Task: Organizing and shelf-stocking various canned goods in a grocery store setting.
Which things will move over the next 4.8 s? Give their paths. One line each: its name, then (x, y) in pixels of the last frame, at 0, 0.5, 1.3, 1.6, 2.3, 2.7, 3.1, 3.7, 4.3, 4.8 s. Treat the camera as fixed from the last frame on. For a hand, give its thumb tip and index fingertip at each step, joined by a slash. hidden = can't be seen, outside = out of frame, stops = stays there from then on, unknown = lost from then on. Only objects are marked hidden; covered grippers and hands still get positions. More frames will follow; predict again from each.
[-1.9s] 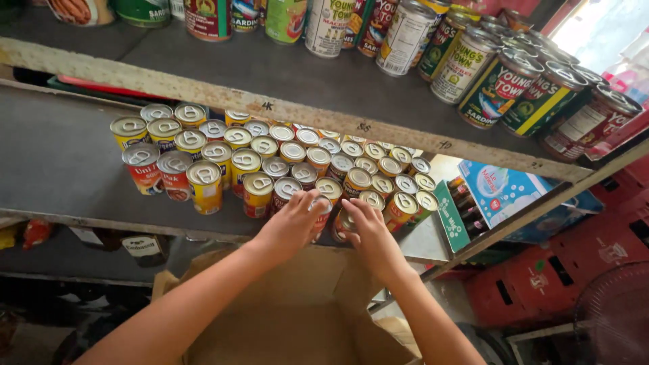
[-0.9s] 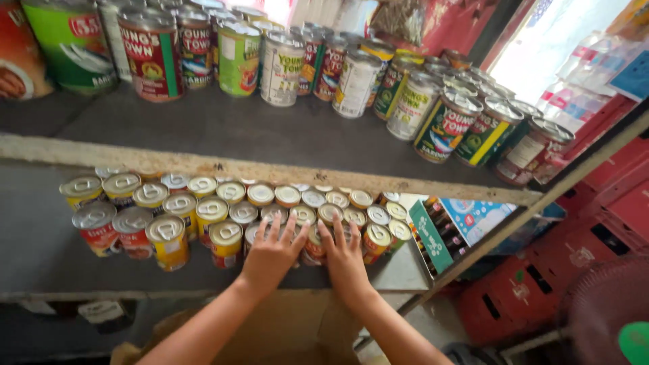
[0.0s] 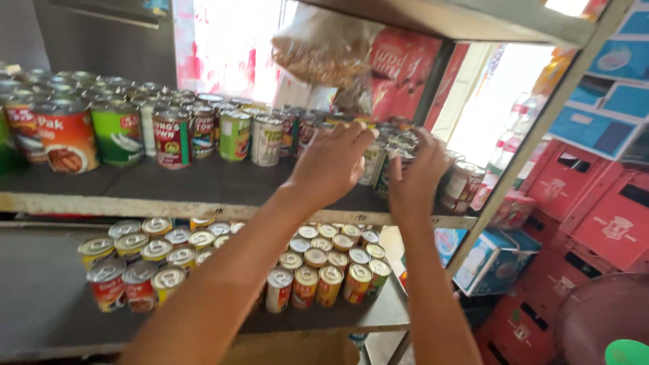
white and yellow Young's Town can: (371, 162) (367, 157) (365, 146) (384, 144) (363, 298) (367, 306) (365, 300) (351, 289) (350, 276) hidden
dark green Young's Town sardines can: (391, 172) (396, 162) (408, 175) (440, 245) (407, 297) (391, 298) (383, 297) (373, 292) (370, 275) hidden
left hand: (358, 166)/(370, 136) (364, 172)/(366, 139) (378, 158)/(370, 128) (393, 175)/(375, 149) (366, 317)/(373, 297) (369, 320)/(377, 299) (363, 318)/(375, 293) (354, 298)/(363, 275) (345, 289)/(359, 264) (326, 282)/(346, 264)
right hand: (389, 160)/(409, 135) (383, 165)/(406, 148) (392, 186)/(429, 185) (427, 258)/(485, 274) (396, 303)/(428, 289) (382, 302)/(400, 284) (373, 313)/(387, 280) (349, 321)/(376, 274) (358, 295)/(383, 256) (333, 300)/(335, 265)

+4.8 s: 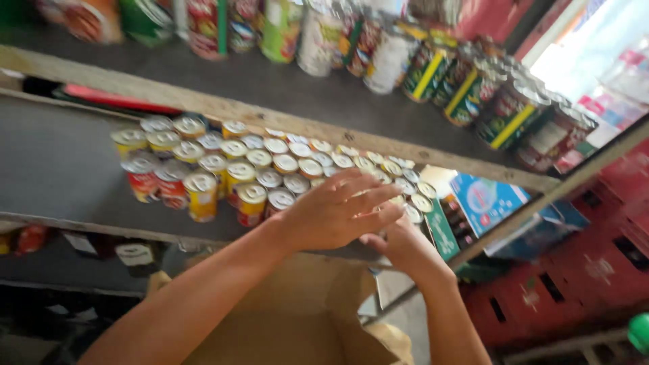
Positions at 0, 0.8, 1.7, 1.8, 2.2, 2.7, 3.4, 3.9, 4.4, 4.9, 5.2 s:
red Young's Town can with green stripe: (207, 24) hidden (205, 8) (206, 6) outside (123, 233) (145, 212) (150, 205) (124, 202) (130, 195) (130, 190)
white Young's Town mackerel can: (320, 41) (320, 41) (315, 52) (311, 52) (325, 29) (216, 242) (178, 204) (183, 213) (177, 216) (162, 203) (158, 185)
left hand: (370, 220)/(400, 205) (227, 34)/outside (232, 39)/outside (230, 44)/outside (233, 17)/outside (138, 256)/(104, 211) (161, 228)/(132, 211) (162, 222)/(135, 200) (145, 228)/(116, 191) (154, 201)/(82, 171) (157, 193)/(79, 171)
right hand: (368, 239)/(376, 204) (309, 81)/outside (305, 68)/(328, 46) (307, 73)/(323, 51) (314, 42)/outside (220, 249)/(259, 216) (171, 225)/(172, 190) (183, 233)/(182, 200) (191, 238)/(198, 196) (170, 229)/(174, 191) (164, 212)/(169, 173)

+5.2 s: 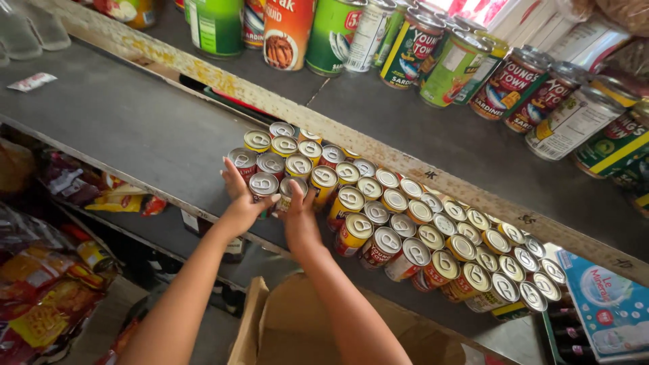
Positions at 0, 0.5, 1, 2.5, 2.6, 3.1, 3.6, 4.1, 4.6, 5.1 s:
orange-red Uni-Pak squid can: (287, 33) (287, 33) (287, 33) (327, 41) (330, 71) (320, 263) (304, 228) (301, 220) (299, 222) (289, 217)
green 555 sardines can: (334, 36) (334, 36) (334, 36) (380, 59) (402, 94) (382, 266) (334, 233) (333, 227) (327, 229) (318, 208)
left hand: (279, 197)/(225, 162) (268, 189)/(248, 155) (316, 51)/outside (329, 84)/(314, 38) (335, 111)/(307, 65) (305, 281)/(306, 260) (311, 243)/(299, 216) (305, 237)/(300, 212) (305, 240)/(264, 182) (294, 235)/(280, 180)
right hand: (279, 215)/(294, 181) (294, 226)/(302, 185) (359, 87)/(384, 21) (358, 89)/(414, 6) (368, 117)/(446, 52) (346, 263)/(387, 248) (326, 247)/(329, 217) (329, 247)/(330, 219) (320, 263)/(340, 234) (314, 254)/(317, 256)

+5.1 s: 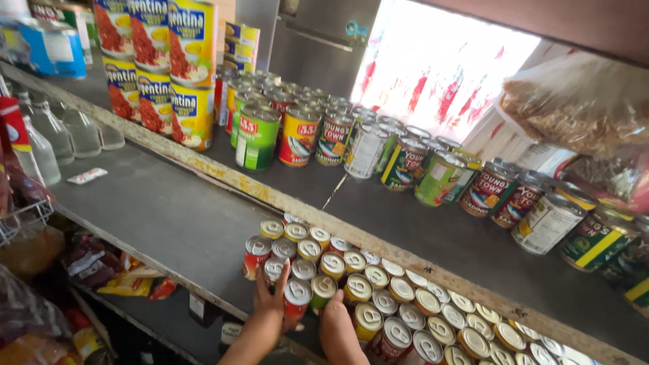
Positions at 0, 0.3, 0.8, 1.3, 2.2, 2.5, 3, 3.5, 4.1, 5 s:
orange-red Uni-Pak squid can: (295, 301) (295, 289) (288, 289) stops
green 555 sardines can: (322, 293) (318, 278) stops
red and yellow 555 sardines can: (299, 136) (299, 136) (299, 136) (299, 136) (308, 134) (300, 152) (351, 228) (315, 335) (304, 314) (304, 305)
white-label can with silver lid: (365, 151) (365, 151) (365, 151) (365, 151) (365, 156) (361, 165) (421, 245) (357, 332) (331, 325) (331, 330)
left hand: (299, 320)/(288, 262) (298, 316)/(283, 255) (277, 320)/(274, 255) (330, 189)/(321, 186) (313, 149)/(318, 129) (308, 161)/(319, 140) (355, 261)/(357, 231) (329, 355)/(320, 312) (314, 331)/(310, 291) (304, 332)/(313, 301)
right hand: (318, 343)/(321, 345) (330, 277)/(310, 288) (310, 307)/(330, 280) (386, 199)/(368, 180) (370, 173)/(381, 148) (353, 183)/(370, 165) (388, 248)/(448, 226) (340, 342)/(366, 316) (324, 340)/(335, 320) (327, 352)/(333, 321)

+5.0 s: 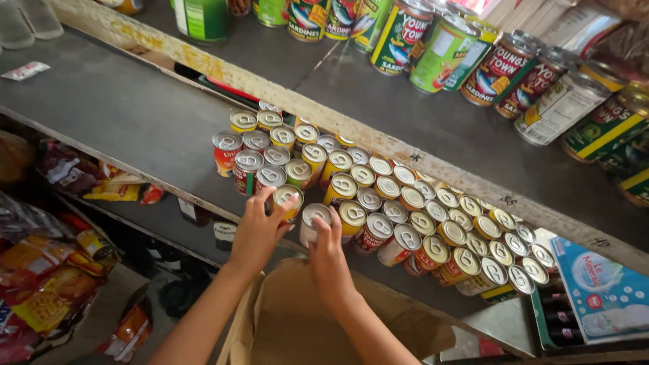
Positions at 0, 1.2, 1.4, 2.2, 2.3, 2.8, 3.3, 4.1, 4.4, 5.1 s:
white-label can with silver lid: (314, 224) (314, 197) (317, 192) (317, 182) stops
dark green Young's Town sardines can: (401, 36) (401, 36) (401, 36) (401, 36) (401, 36) (401, 36) (405, 37) (442, 29) (363, 247) (292, 222)
light green sardines can: (443, 53) (443, 53) (443, 53) (443, 53) (443, 53) (443, 53) (448, 59) (544, 72) (503, 265) (317, 227)
left hand: (288, 228)/(296, 199) (286, 231)/(281, 220) (286, 223)/(281, 212) (299, 185)/(291, 182) (306, 160)/(305, 149) (426, 24)/outside (405, 57)/outside (455, 76)/outside (399, 279)/(342, 267) (297, 239)/(294, 204)
right hand: (312, 244)/(317, 217) (292, 235)/(302, 215) (294, 231)/(304, 213) (303, 234)/(305, 212) (320, 222)/(322, 207) (495, 59)/(514, 5) (449, 74)/(477, 40) (505, 95)/(594, 70) (453, 265)/(569, 275) (312, 243)/(321, 205)

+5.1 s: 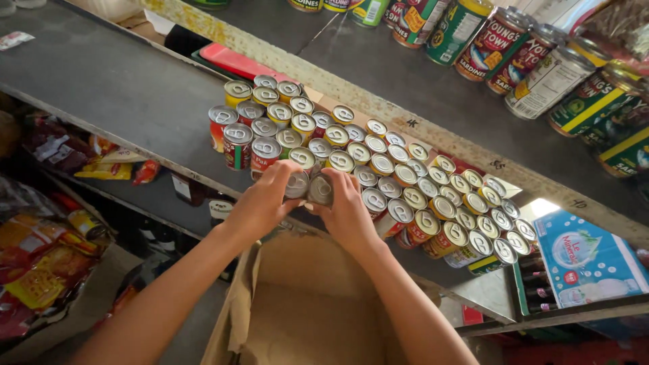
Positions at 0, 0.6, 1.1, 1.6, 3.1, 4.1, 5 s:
dark green Young's Town sardines can: (295, 188) (284, 181) (266, 163) hidden (270, 159) stops
light green sardines can: (320, 192) (310, 195) (303, 174) (310, 170) stops
dark red Young's Town sardines can: (492, 45) (492, 45) (492, 45) (492, 45) (506, 43) (388, 187) (285, 184)
white and yellow can with nutrition label: (548, 83) (548, 83) (548, 83) (548, 83) (563, 83) (451, 237) (311, 199)
left hand: (300, 203)/(298, 168) (269, 189)/(297, 158) (273, 166)/(282, 145) (302, 165)/(311, 140) (501, 69)/(522, 31) (397, 223)/(413, 213) (287, 199)/(297, 171)
right hand: (314, 208)/(324, 171) (318, 207)/(310, 171) (305, 167)/(304, 146) (317, 187)/(323, 140) (556, 101)/(601, 76) (432, 275)/(511, 281) (313, 216)/(314, 178)

